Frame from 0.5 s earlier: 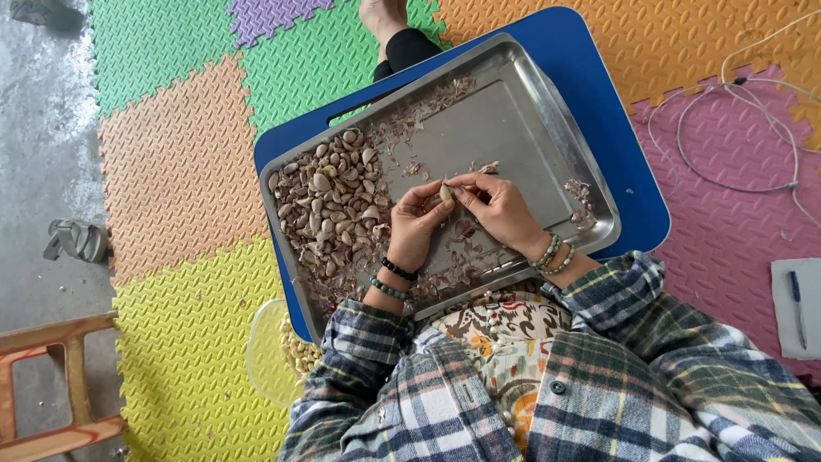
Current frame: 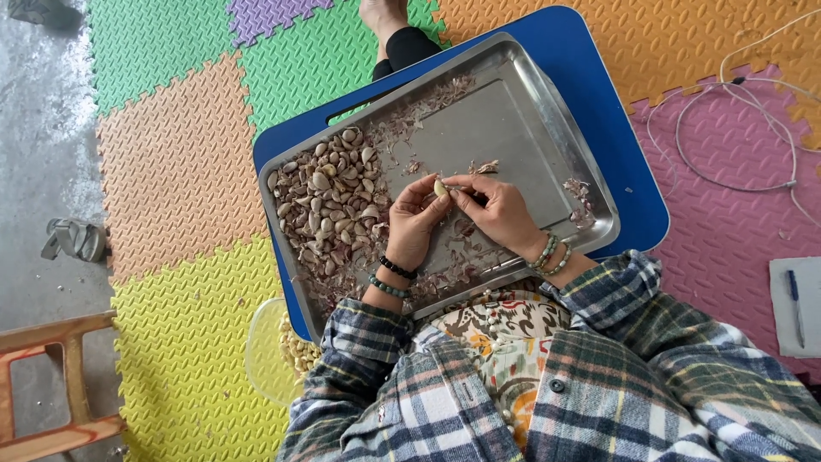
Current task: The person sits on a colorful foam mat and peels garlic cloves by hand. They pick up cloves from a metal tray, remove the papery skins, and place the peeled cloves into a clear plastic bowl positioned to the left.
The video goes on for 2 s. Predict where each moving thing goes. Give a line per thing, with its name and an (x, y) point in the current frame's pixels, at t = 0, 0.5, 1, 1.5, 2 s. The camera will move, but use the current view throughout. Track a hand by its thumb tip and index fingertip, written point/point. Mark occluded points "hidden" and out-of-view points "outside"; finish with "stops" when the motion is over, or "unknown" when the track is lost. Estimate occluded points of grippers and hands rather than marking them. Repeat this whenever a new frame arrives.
small peeling knife: (464, 191) (465, 193) (477, 181) (470, 192) (470, 189)
right hand: (452, 193)/(444, 183) (453, 192)/(444, 184) (465, 176)/(458, 169) (457, 184)/(449, 179) (458, 188)/(454, 177)

